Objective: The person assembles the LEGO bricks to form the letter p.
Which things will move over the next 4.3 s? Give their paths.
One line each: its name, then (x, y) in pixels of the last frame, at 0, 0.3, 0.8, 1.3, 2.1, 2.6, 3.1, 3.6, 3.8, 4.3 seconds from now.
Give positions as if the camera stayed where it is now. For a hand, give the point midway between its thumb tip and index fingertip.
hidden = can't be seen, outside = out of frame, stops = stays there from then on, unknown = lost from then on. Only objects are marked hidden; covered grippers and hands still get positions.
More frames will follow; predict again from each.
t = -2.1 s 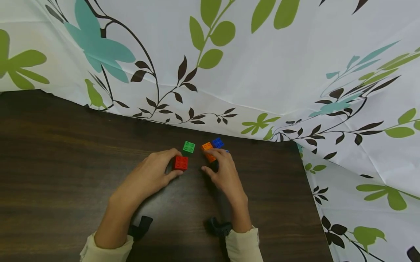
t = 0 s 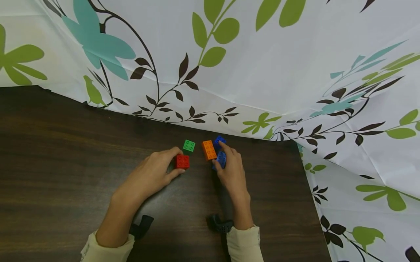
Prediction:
orange rectangular brick: (209, 150) (209, 150) (209, 150) (209, 150) (206, 155) (206, 153) (205, 152) (203, 153) (201, 155) (195, 158)
right hand: (214, 152) (214, 153) (212, 153) (208, 157) (207, 159) (207, 156) (207, 154) (205, 156) (204, 157) (198, 160)

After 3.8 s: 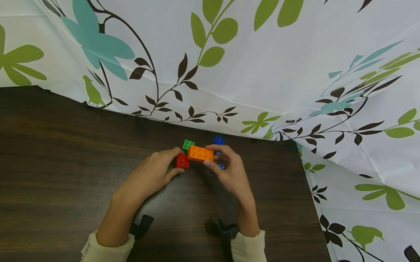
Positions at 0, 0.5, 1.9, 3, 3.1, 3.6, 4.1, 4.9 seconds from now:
orange rectangular brick: (201, 154) (195, 157) (191, 159) (190, 160) stops
dark blue square brick: (219, 141) (219, 141) (219, 141) (219, 141) (219, 141) (219, 141) (215, 144) (214, 149)
right hand: (203, 157) (197, 160) (192, 162) (198, 154) (201, 150) (210, 146) (211, 148) (212, 150)

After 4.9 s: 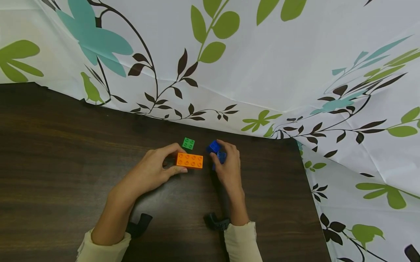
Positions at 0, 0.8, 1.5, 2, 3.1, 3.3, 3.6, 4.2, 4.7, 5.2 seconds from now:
orange rectangular brick: (190, 161) (190, 161) (190, 160) (190, 160) (190, 161) (191, 163) (192, 162) (199, 161) stops
dark blue square brick: (214, 147) (212, 148) (213, 147) (212, 146) (198, 150) (192, 152) (189, 154) stops
right hand: (212, 148) (212, 147) (212, 146) (213, 145) (199, 149) (193, 152) (189, 154) (184, 159) stops

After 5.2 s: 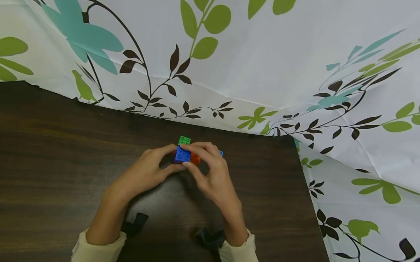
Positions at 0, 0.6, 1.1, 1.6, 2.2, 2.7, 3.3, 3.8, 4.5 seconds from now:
right hand: (179, 157) (179, 156) (179, 156) (179, 157) (179, 157) (179, 157) (195, 152) (206, 147) (214, 149)

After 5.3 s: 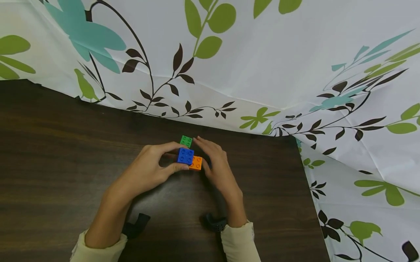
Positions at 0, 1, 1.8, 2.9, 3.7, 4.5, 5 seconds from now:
green square brick: (186, 141) (195, 149) (203, 147) (206, 152) (205, 158) stops
right hand: (195, 150) (196, 155) (205, 150) (210, 155) (207, 161) stops

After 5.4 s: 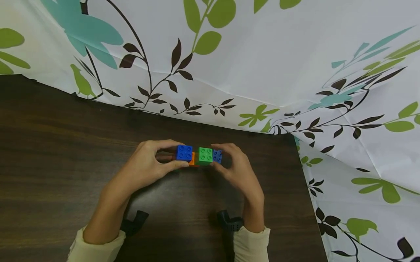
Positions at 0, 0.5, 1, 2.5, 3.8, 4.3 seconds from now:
green square brick: (205, 156) (205, 156) (205, 156) (205, 156) (204, 159) (201, 163)
light blue rectangular brick: (217, 156) (217, 156) (215, 154) (215, 146) (207, 144) (196, 149)
right hand: (210, 156) (212, 160) (212, 162) (219, 151) (213, 147) (202, 151)

